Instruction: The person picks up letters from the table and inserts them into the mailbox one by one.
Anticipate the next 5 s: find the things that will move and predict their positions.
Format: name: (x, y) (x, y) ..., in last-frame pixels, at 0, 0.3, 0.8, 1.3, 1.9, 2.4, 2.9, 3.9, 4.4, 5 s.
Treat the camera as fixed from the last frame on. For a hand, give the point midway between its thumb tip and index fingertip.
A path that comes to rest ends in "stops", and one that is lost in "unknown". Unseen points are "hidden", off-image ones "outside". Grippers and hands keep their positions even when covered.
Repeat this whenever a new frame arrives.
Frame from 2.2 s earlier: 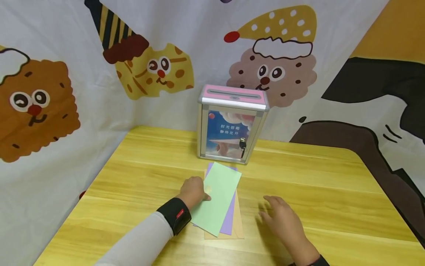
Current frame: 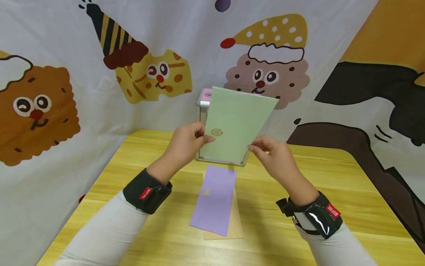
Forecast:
light green envelope: (236, 126) (244, 89) (242, 72) (238, 72) (235, 83) (232, 84) (232, 87) (233, 89) stops
left hand: (211, 140) (218, 104) (219, 85) (218, 86) (217, 88) (212, 84) (212, 89) (215, 91) (217, 81) (218, 83)
right hand: (253, 148) (262, 109) (263, 83) (259, 86) (257, 94) (252, 96) (254, 93) stops

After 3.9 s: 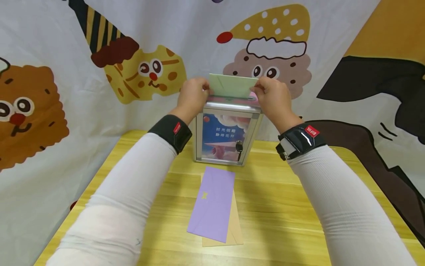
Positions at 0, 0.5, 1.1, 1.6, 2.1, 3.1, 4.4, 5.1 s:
light green envelope: (231, 86) (230, 89) (231, 90) (231, 92) (230, 96) hidden hidden hidden
left hand: (212, 89) (213, 79) (215, 81) (215, 85) (215, 91) (190, 128) (206, 205) (201, 202)
right hand: (256, 88) (253, 91) (254, 88) (254, 88) (251, 94) (272, 138) (270, 202) unknown

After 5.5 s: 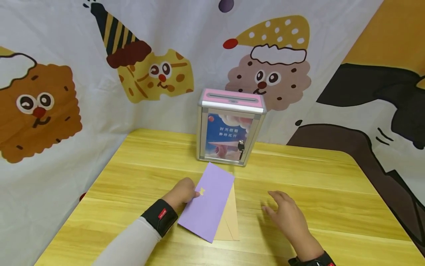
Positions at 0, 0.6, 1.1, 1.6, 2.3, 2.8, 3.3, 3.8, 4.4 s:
purple envelope: (207, 202) (231, 168) (244, 122) (251, 78) (244, 73) (239, 82) (235, 86) (235, 88) (236, 90)
left hand: (197, 196) (211, 173) (218, 136) (221, 87) (223, 81) (219, 89) (218, 84) (217, 87) (217, 89)
right hand: (268, 202) (257, 181) (260, 142) (267, 90) (264, 82) (259, 88) (257, 95) (254, 98) (259, 84)

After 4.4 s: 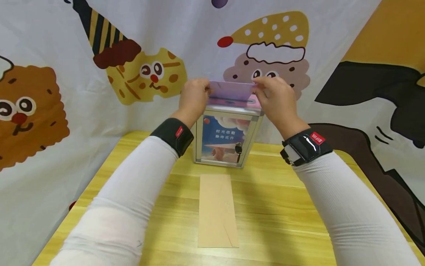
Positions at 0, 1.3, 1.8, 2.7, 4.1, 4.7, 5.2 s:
tan envelope: (217, 209) (217, 209) (217, 209) (217, 209) (209, 212) (207, 210) (217, 205)
left hand: (212, 90) (216, 88) (212, 96) (209, 97) (200, 206) (195, 198) (201, 195)
right hand: (256, 84) (252, 94) (249, 98) (263, 103) (264, 215) (263, 213) (253, 215)

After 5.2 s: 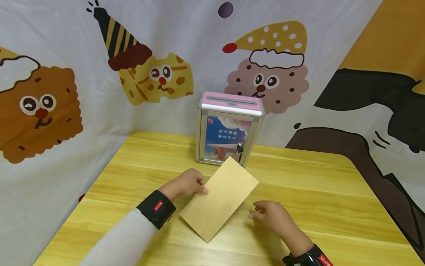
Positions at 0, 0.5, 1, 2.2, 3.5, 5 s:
tan envelope: (220, 199) (237, 161) (243, 123) (241, 79) (236, 83) (234, 94)
left hand: (205, 190) (217, 165) (218, 132) (218, 86) (219, 79) (219, 96)
right hand: (253, 211) (251, 185) (259, 144) (260, 89) (253, 97) (257, 89)

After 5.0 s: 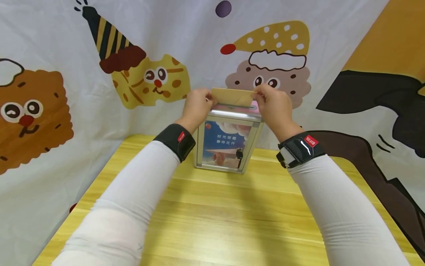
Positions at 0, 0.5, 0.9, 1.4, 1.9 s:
left hand: (217, 99) (218, 90) (218, 92) (219, 95) (219, 99)
right hand: (257, 92) (254, 95) (253, 95) (255, 98) (251, 103)

